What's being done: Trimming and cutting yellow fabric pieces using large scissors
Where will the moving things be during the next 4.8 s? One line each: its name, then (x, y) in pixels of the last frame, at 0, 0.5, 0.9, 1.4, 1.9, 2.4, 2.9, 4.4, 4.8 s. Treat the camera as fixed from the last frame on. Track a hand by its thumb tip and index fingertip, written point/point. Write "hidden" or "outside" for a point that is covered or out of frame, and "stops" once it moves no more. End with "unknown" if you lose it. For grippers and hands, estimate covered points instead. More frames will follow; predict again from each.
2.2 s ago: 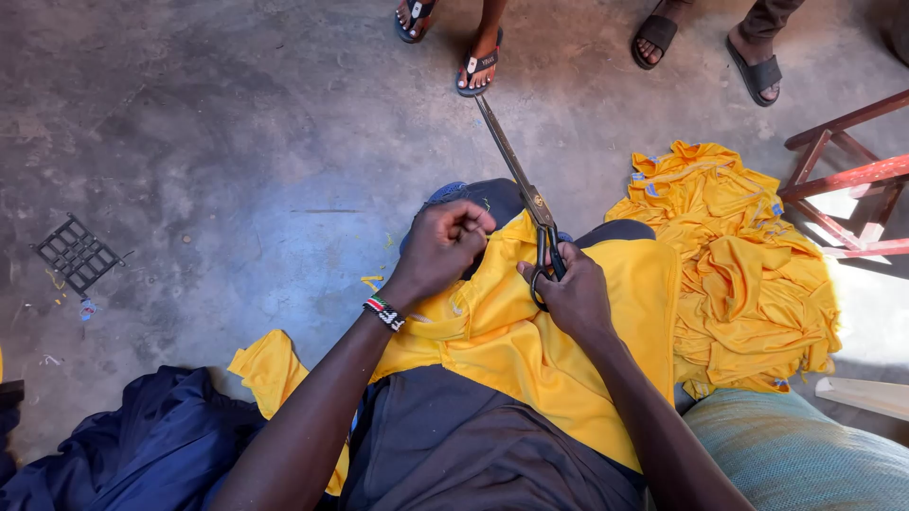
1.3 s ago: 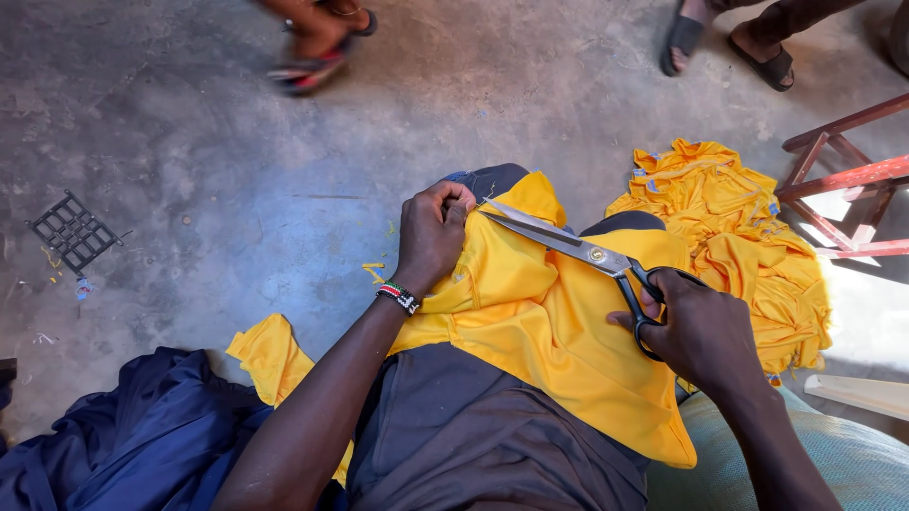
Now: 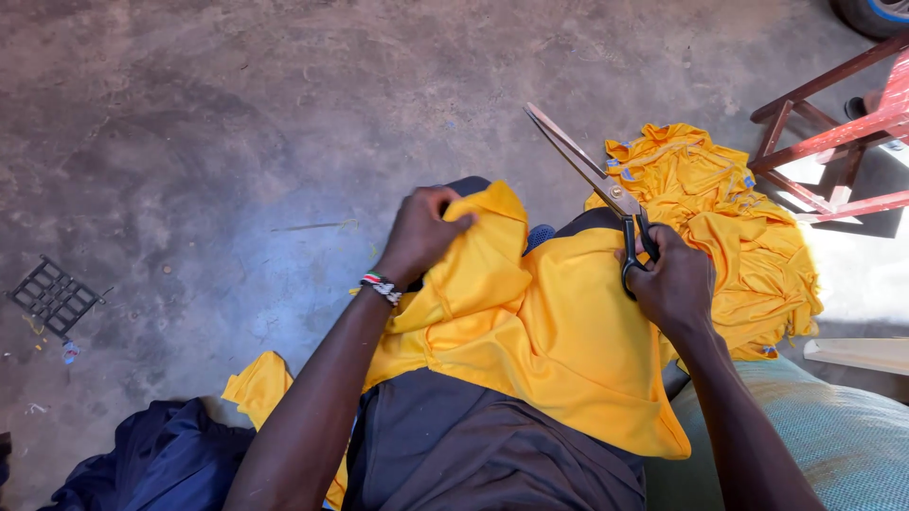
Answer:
large black-handled scissors: (609, 190) (595, 193) (548, 180) (554, 193) (594, 168) (542, 175) (496, 189) (592, 273) (594, 271)
yellow shirt with striped trim: (533, 312) (522, 302) (523, 307) (526, 295) (523, 300) (520, 305) (524, 307) (536, 317) (535, 314)
left hand: (475, 220)/(469, 214) (427, 264)/(430, 245) (500, 274)/(507, 267) (493, 210)/(497, 185) (445, 224)/(459, 212) (468, 261)/(472, 248) (468, 251)/(470, 255) (465, 249)/(469, 259) (458, 242)/(461, 246)
right hand: (625, 262)/(638, 252) (578, 274)/(588, 260) (517, 260)/(541, 252) (489, 277)/(521, 270) (561, 250)/(578, 241) (533, 257)/(551, 238) (499, 257)/(515, 256) (633, 343)/(683, 322) (632, 341)/(693, 320)

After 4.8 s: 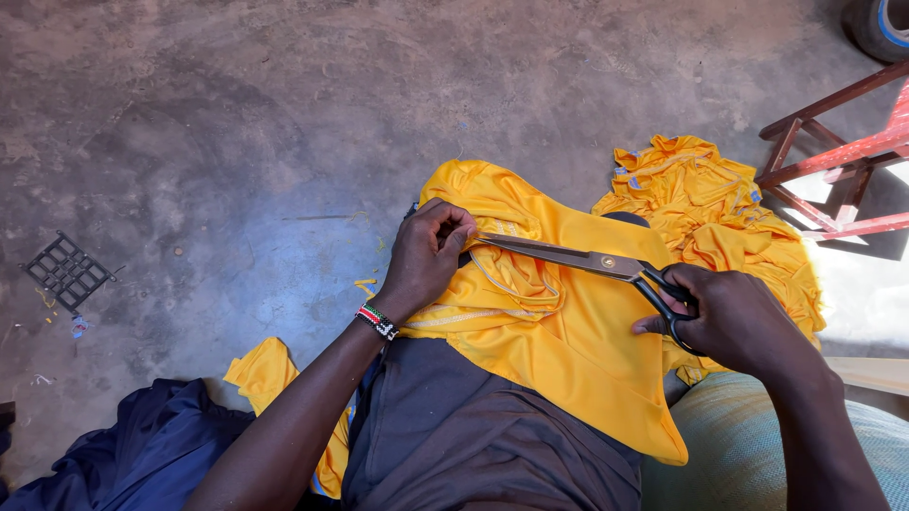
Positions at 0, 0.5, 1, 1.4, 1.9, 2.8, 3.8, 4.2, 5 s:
large black-handled scissors: (599, 263) (583, 261) (579, 233) (549, 209) (646, 144) (538, 164) (558, 166) (557, 168) (563, 174)
yellow shirt with striped trim: (540, 301) (539, 300) (540, 296) (531, 289) (566, 281) (548, 288) (581, 289) (575, 287) (562, 294)
left hand: (468, 226)/(471, 230) (477, 228)/(479, 235) (404, 183)/(405, 184) (453, 217)/(456, 218) (449, 184)/(453, 170) (491, 214)/(505, 218) (503, 214)/(514, 220) (521, 232)/(516, 224) (524, 256)/(525, 233)
right hand: (634, 332)/(695, 313) (618, 331)/(675, 307) (594, 313)/(633, 301) (541, 287)/(548, 281) (618, 227)/(629, 219) (511, 235)/(527, 227) (523, 234)/(542, 229) (522, 235)/(541, 231) (523, 240)/(544, 241)

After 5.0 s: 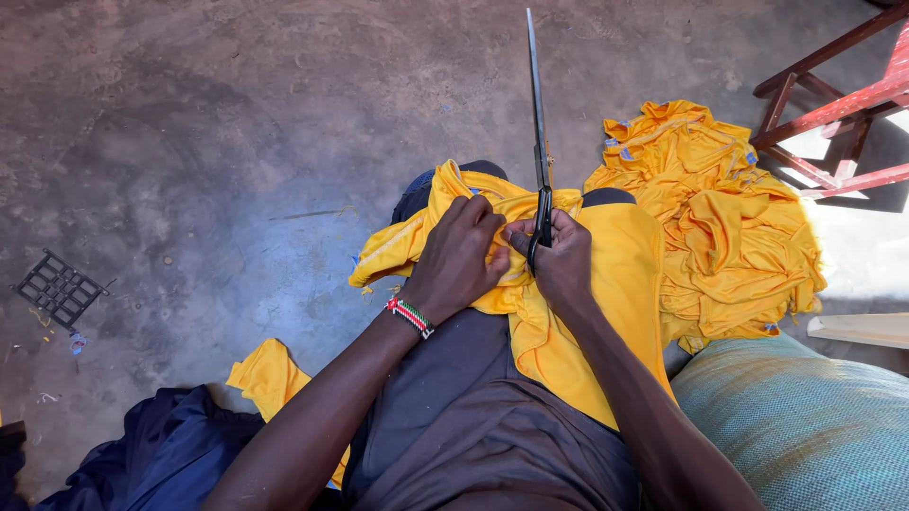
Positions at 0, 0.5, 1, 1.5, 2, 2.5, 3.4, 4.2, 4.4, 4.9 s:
large black-handled scissors: (541, 159) (554, 174) (606, 240) (612, 248) (606, 248) (612, 249) (481, 169) (513, 154) (559, 198) (575, 239)
left hand: (505, 248)/(504, 224) (478, 215)/(485, 219) (472, 228)/(482, 231) (472, 217)/(477, 223) (460, 221)/(471, 226) (465, 213)/(469, 221) (469, 236)/(484, 218) (464, 201)/(473, 204) (458, 195)/(466, 202) (464, 193)/(467, 196)
right hand: (505, 231)/(526, 229) (545, 251)/(561, 242) (632, 307)/(683, 299) (649, 315)/(709, 298) (644, 317)/(703, 300) (652, 318)/(708, 298) (483, 245)/(503, 230) (517, 232)/(530, 218) (585, 263)/(611, 251) (608, 303)/(650, 284)

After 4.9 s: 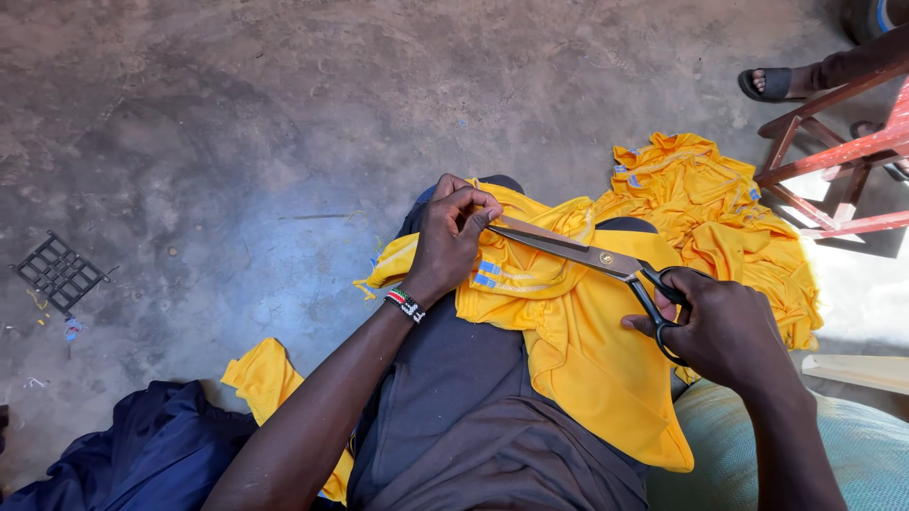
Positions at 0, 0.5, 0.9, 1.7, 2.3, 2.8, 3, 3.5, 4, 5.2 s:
large black-handled scissors: (598, 258) (598, 250) (591, 252) (597, 257) (591, 254) (593, 261) (593, 261) (588, 256) (598, 148) (569, 157)
left hand: (495, 205)/(498, 208) (412, 214)/(420, 170) (503, 243)/(519, 232) (475, 200)/(483, 208) (476, 201)/(482, 207) (478, 201)/(482, 208) (473, 197)/(478, 204) (467, 202)/(467, 200) (504, 248)/(513, 205) (511, 204)/(520, 205)
right hand: (629, 323)/(671, 307) (620, 311)/(673, 313) (609, 319)/(642, 313) (624, 315)/(670, 316) (618, 312)/(658, 286) (621, 320)/(658, 301) (630, 321)/(655, 307) (626, 309)/(646, 300) (584, 218)/(601, 213) (545, 226)/(561, 227)

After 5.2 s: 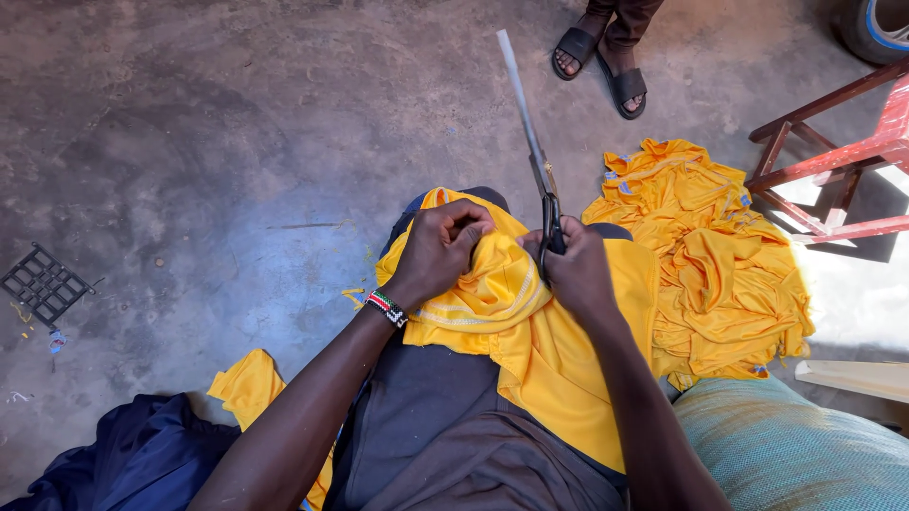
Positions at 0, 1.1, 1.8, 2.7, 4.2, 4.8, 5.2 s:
large black-handled scissors: (543, 173) (588, 264) (528, 199) (789, 238) (527, 205) (534, 196) (527, 201)
yellow shirt with striped trim: (537, 309) (533, 323) (532, 315) (594, 308) (581, 297) stops
left hand: (485, 221)/(493, 221) (472, 218)/(475, 227) (391, 244)/(375, 233) (405, 266)/(428, 240) (438, 254)/(446, 221) (466, 268)/(437, 244) (428, 253)/(438, 255)
right hand: (519, 242)/(535, 243) (622, 330)/(667, 325) (511, 281)/(549, 280) (728, 311)/(749, 312) (504, 259)/(522, 268) (511, 252)/(526, 257) (511, 259)/(524, 267)

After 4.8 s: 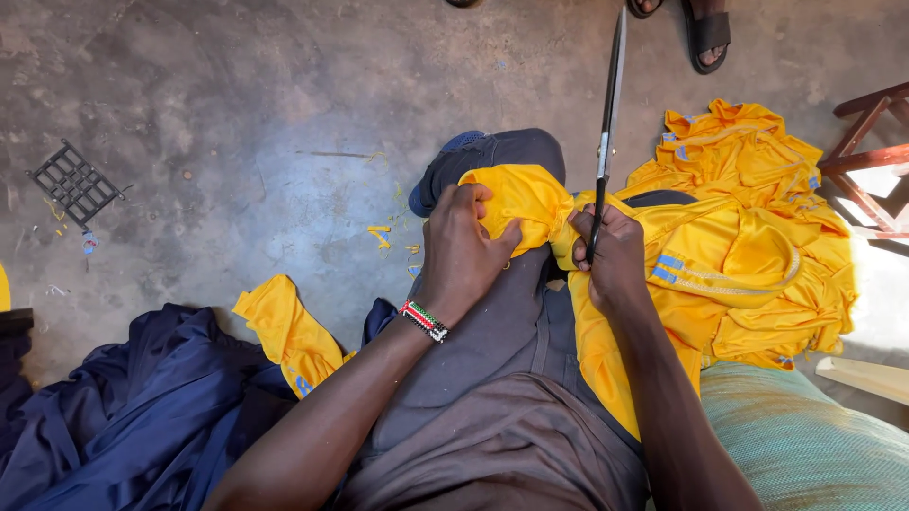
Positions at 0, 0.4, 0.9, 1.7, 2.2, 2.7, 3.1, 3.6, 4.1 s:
large black-handled scissors: (604, 149) (594, 154) (602, 211) (605, 244) (580, 238) (613, 245) (617, 256) (596, 257) (617, 263)
yellow shirt with striped trim: (639, 267) (640, 272) (620, 279) (627, 289) (626, 291) (635, 290) (637, 292) stops
left hand: (516, 221)/(486, 191) (477, 200)/(486, 203) (492, 197)/(496, 200) (477, 194)/(479, 197) (475, 199)/(479, 206) (485, 215)/(493, 217) (473, 200)/(475, 199) (476, 208)/(482, 209) (477, 218)/(484, 220)
right hand: (566, 210)/(581, 217) (564, 218)/(576, 228) (621, 287)/(645, 274) (673, 317)/(690, 299) (669, 300)/(670, 287) (642, 319)/(688, 306) (647, 335)/(699, 312) (635, 332)/(679, 310) (650, 339)/(710, 322)

